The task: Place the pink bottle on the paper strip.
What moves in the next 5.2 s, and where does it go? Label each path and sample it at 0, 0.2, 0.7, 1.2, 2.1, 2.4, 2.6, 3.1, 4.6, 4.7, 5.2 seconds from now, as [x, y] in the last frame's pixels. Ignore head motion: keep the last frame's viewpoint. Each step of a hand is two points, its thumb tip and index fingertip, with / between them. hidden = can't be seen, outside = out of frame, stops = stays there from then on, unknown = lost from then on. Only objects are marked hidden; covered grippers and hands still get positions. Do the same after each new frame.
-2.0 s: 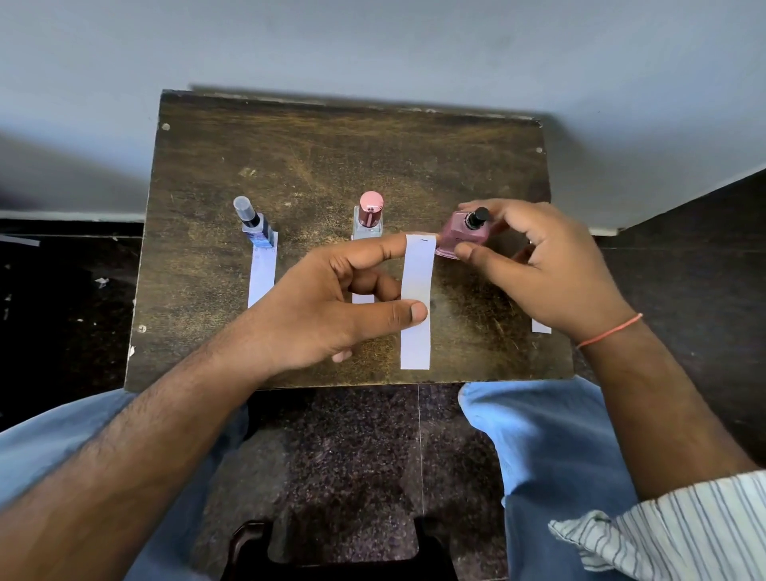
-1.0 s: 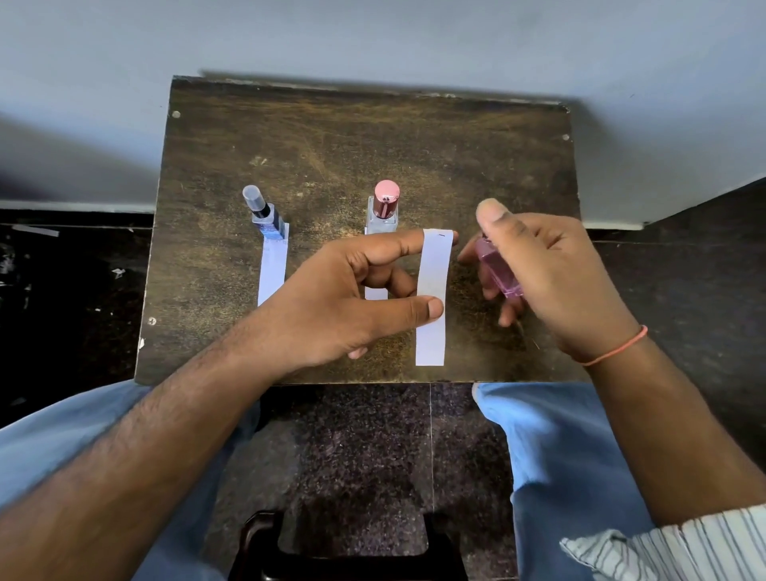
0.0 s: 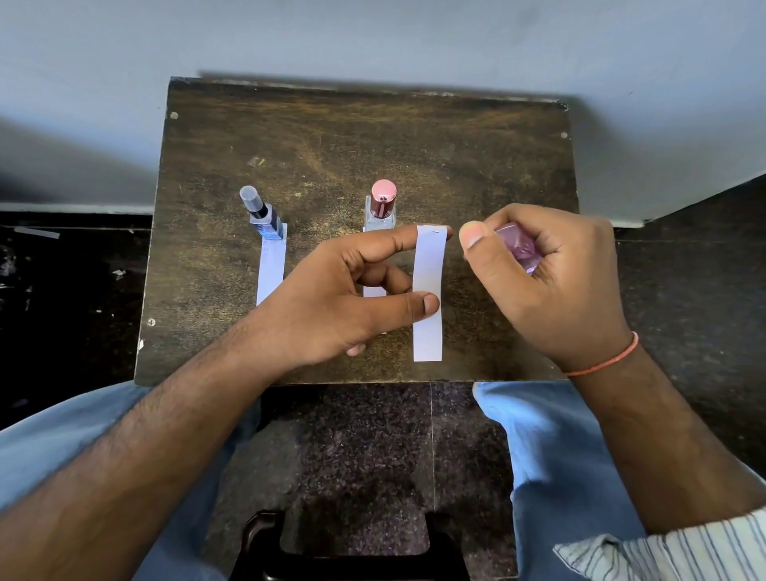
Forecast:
pink perfume bottle: [515, 246] [517, 245] [523, 242] [524, 260] [539, 230] [536, 228] [533, 229] [529, 231] [518, 253] [518, 253] [530, 250]
white paper strip: [427, 292] [428, 292] [432, 291] [444, 286] [481, 280] stops
metallic pink bottle cap: hidden hidden hidden hidden [337, 291] [337, 291] [337, 291] [337, 291] [430, 311] stops
left hand: [429, 302]/[447, 233] [427, 304]/[447, 233] [430, 302]/[448, 233] [448, 297]/[461, 219] [447, 378]/[446, 384] [383, 356]/[356, 363] [345, 337]/[291, 340] [343, 317]/[287, 302] [431, 331]/[424, 308] [433, 332]/[428, 306] [433, 325]/[429, 299]
right hand: [474, 221]/[480, 262] [474, 218]/[483, 260] [464, 229]/[478, 252] [461, 258]/[466, 260] [485, 251]/[515, 240] [487, 249]/[512, 238] [487, 249]/[512, 239] [493, 248]/[516, 245] [490, 274]/[503, 250] [488, 275]/[503, 250] [487, 275]/[508, 241]

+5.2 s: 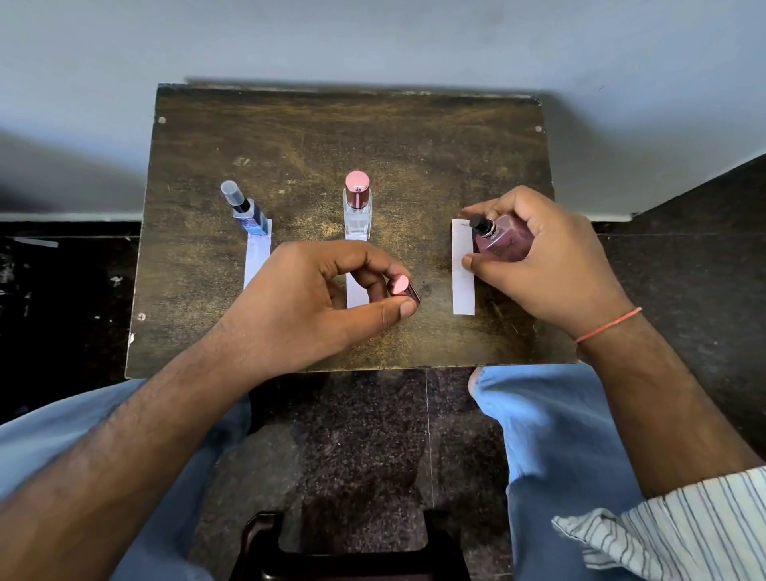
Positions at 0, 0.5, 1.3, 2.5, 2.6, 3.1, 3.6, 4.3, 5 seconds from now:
pink perfume bottle: [504, 236] [463, 278] [454, 282] [482, 207] [478, 211] stops
metallic pink bottle cap: [405, 289] [411, 254] [423, 264] [505, 182] [497, 188] [491, 191] [494, 193] [489, 189] [489, 189]
left hand: [407, 306]/[404, 283] [404, 274]/[402, 245] [419, 284]/[423, 253] [468, 319]/[478, 255] [468, 320]/[478, 254] [466, 325]/[480, 256] [465, 325]/[479, 257] [471, 312]/[486, 272] [478, 314]/[495, 283]
right hand: [466, 263]/[482, 228] [430, 301]/[450, 278] [406, 301]/[422, 277] [483, 221]/[490, 184] [480, 227]/[484, 195] [479, 229]/[478, 198] [480, 229]/[482, 196] [547, 296]/[541, 223] [555, 283]/[555, 217]

